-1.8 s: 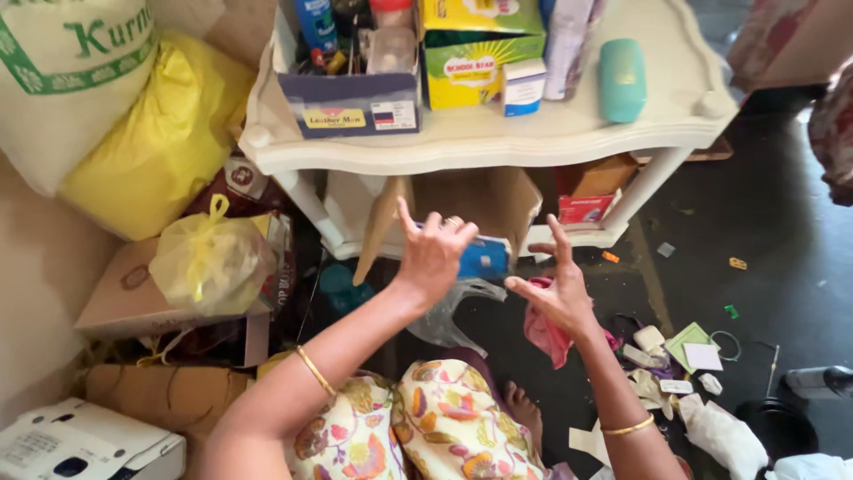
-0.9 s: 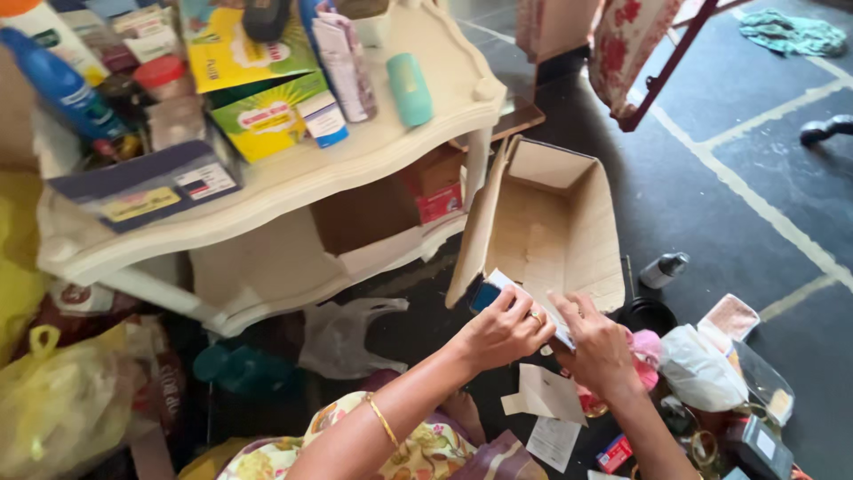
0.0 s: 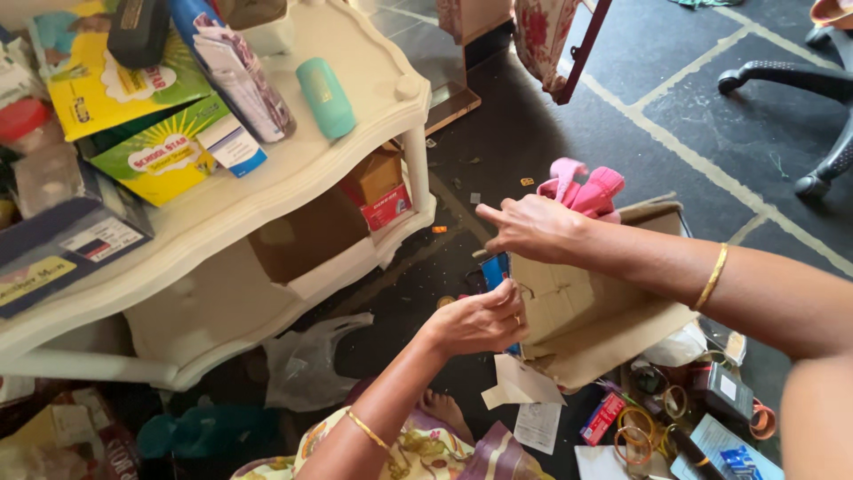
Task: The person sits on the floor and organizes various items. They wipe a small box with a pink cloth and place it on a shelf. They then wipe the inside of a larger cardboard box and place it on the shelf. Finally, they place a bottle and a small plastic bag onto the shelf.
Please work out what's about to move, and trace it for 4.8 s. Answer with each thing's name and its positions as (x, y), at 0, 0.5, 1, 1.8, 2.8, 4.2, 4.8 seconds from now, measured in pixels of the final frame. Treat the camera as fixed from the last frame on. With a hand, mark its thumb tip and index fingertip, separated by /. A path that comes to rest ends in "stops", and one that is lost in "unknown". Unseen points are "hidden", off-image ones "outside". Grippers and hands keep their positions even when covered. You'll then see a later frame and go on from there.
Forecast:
blue cardboard shoebox: (597, 300) (571, 282) (466, 295) (444, 269) (496, 301) (459, 194) (488, 185)
brown cardboard flap: (593, 221) (552, 165) (501, 185) (510, 225) (586, 116) (490, 329) (490, 329)
pink cloth: (584, 189) (608, 159) (584, 220) (582, 238) (627, 185) (525, 360) (549, 336)
left hand: (507, 322)/(507, 314) (495, 310)/(508, 297) (484, 264)/(486, 228) (475, 268)/(484, 258) (407, 242)/(420, 234) (361, 247)/(358, 238) (485, 309)/(482, 298)
right hand: (516, 243)/(484, 252) (545, 218)/(553, 215) (512, 249)/(509, 234) (538, 207)/(479, 165) (638, 109)/(623, 92) (494, 279)/(512, 285) (542, 273)/(534, 273)

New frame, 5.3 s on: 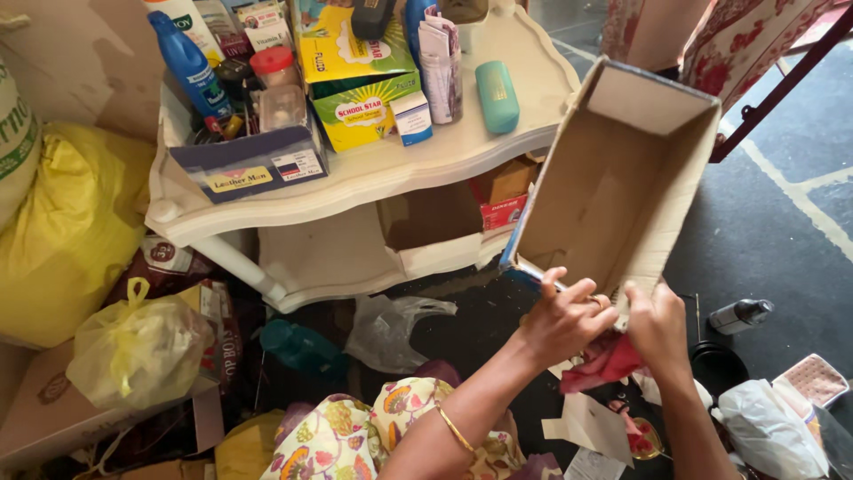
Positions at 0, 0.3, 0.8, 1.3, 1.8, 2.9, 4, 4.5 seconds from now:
blue cardboard shoebox: (613, 193) (622, 203) (644, 214) (605, 229) (530, 193) (489, 231) (534, 256) (542, 260)
pink cloth: (602, 364) (594, 371) (632, 379) (673, 392) (621, 363) (489, 68) stops
bundle of folded papers: (441, 69) (441, 69) (441, 69) (441, 69) (441, 69) (432, 66) (460, 170) (457, 174)
left hand: (602, 315)/(603, 319) (600, 327)/(602, 333) (586, 306)/(537, 237) (551, 283)/(509, 225) (447, 258)/(424, 218) (395, 249)/(418, 236) (440, 259)/(468, 248) (461, 267)/(485, 286)
right hand: (633, 283)/(636, 282) (634, 300)/(630, 313) (671, 311)/(658, 310) (677, 295)/(665, 289) (621, 304)/(617, 311) (437, 74)/(462, 19) (476, 182)/(466, 129) (428, 48)/outside

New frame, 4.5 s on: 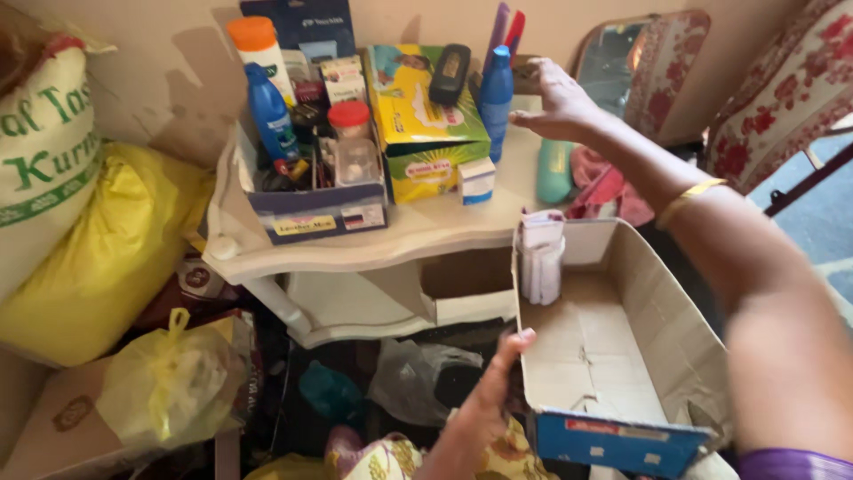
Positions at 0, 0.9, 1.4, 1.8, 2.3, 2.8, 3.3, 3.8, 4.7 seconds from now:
blue cardboard shoebox: (613, 340) (614, 333) (637, 348) (633, 347) (638, 355) (610, 365) (623, 346) (635, 356) (630, 353)
blue plastic bottle: (496, 104) (641, 160) (618, 239) (601, 261) stops
small white and blue carton: (476, 181) (476, 181) (476, 181) (476, 181) (476, 181) (477, 191) (602, 221) (639, 279) (474, 196)
left hand: (528, 337)/(545, 356) (523, 329)/(534, 336) (533, 347)/(541, 326) (531, 342)/(540, 333) (547, 342)/(550, 348) (547, 347)/(549, 343) (537, 348)/(528, 330) (546, 353)/(539, 327) (557, 346)/(541, 322)
right hand: (510, 116)/(531, 56) (672, 115)/(668, 90) (615, 212)/(602, 178) (655, 228)/(654, 155) (556, 191)/(547, 168) (491, 182)/(476, 167) (624, 239)/(613, 211) (641, 282)/(664, 268) (481, 197)/(473, 158)

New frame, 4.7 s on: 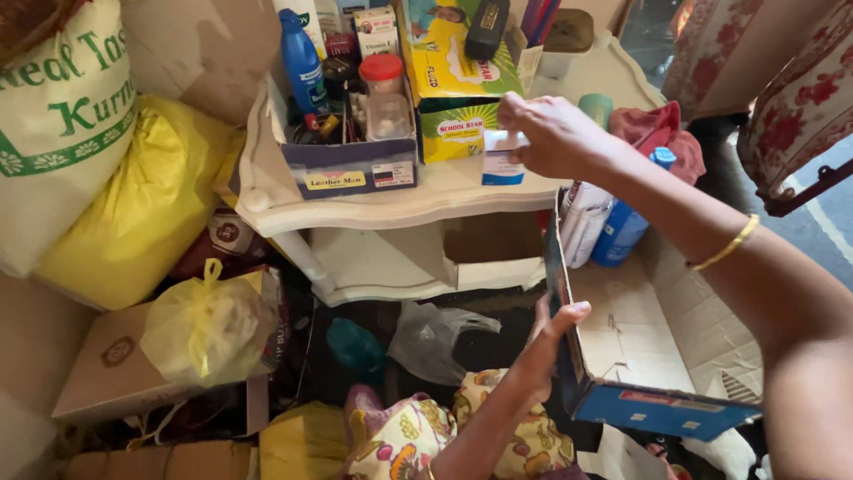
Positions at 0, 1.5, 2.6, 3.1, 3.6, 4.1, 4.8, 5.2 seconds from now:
blue cardboard shoebox: (653, 320) (642, 308) (481, 341) (450, 318) (407, 286) (380, 264) (360, 261) (356, 256)
small white and blue carton: (503, 157) (388, 108) stops
left hand: (580, 310)/(562, 290) (552, 319)/(541, 276) (429, 374)/(449, 372) (404, 343)/(412, 330) (386, 342)/(379, 335) (419, 362)/(398, 358) (421, 365)/(403, 361) (422, 357)/(405, 350)
right hand: (510, 159)/(504, 117) (764, 276)/(805, 204) (557, 352)/(533, 305) (519, 329)/(507, 301) (458, 305)/(445, 264) (417, 261)/(415, 245) (394, 254)/(393, 248) (435, 281)/(435, 273)

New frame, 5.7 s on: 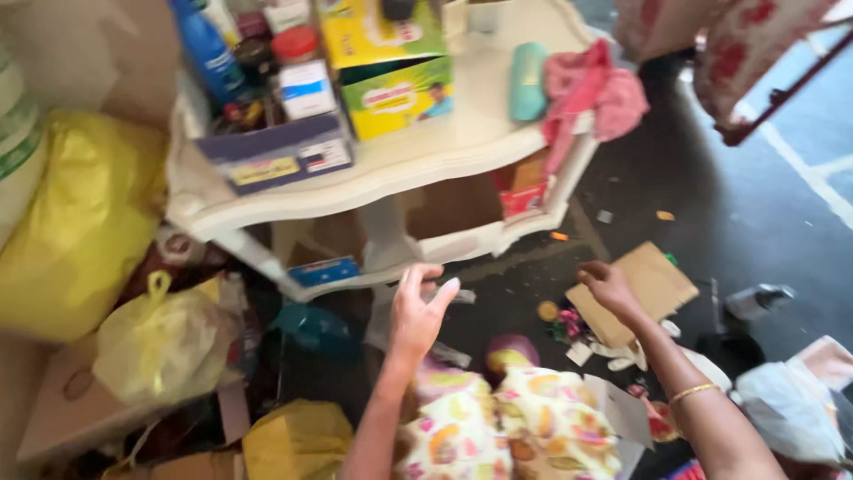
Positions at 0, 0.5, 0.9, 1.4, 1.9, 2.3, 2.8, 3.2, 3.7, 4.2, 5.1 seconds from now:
brown cardboard flap: (637, 291) (637, 291) (637, 291) (639, 277) (638, 199) stops
pink cloth: (590, 96) (590, 96) (590, 96) (590, 96) (590, 96) (590, 96) (590, 96) (590, 96) (590, 96) (590, 96) (649, 96)
dark bottle with white label: hidden (785, 292) (785, 292) (785, 292) (785, 292) (780, 289) (767, 304) (806, 298) outside (781, 247) (632, 194)
left hand: (455, 283)/(440, 271) (680, 258)/(658, 240) (670, 272)/(656, 267) (656, 245)/(644, 241) (700, 258)/(688, 252) (692, 271)/(682, 262) (704, 280)/(691, 271) (781, 326)/(751, 269) (819, 352)/(809, 291) (756, 299)/(741, 244) (597, 191)/(592, 180)
right hand: (582, 274)/(580, 265) (701, 347)/(702, 342) (657, 343)/(663, 340) (627, 303)/(625, 301) (726, 293)/(734, 294) (769, 298)/(804, 274) (767, 306)/(780, 300) outside outside (759, 231)/(774, 204) (698, 106)/(696, 95)

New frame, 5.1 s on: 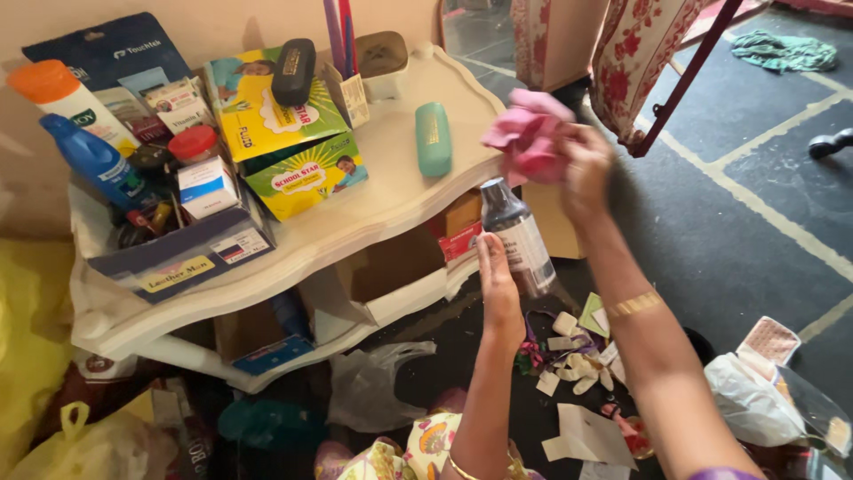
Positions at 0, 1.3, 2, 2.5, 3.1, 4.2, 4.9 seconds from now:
pink cloth: (529, 136) (624, 273) (624, 278) (530, 350) (554, 359) (597, 353) (625, 335)
dark bottle with white label: (516, 237) (615, 255) (589, 263) (557, 264) (360, 214) (348, 180) (348, 180)
left hand: (486, 239)/(488, 225) (595, 291)/(595, 255) (599, 287)/(585, 265) (595, 285)/(536, 249) (395, 210)/(347, 210) (582, 300)/(545, 238) (616, 287)/(618, 285)
right hand: (565, 143)/(560, 134) (635, 237)/(653, 197) (637, 242)/(615, 227) (585, 308)/(565, 288) (558, 331)/(555, 328) (604, 327)/(617, 311) (678, 436)/(712, 430)

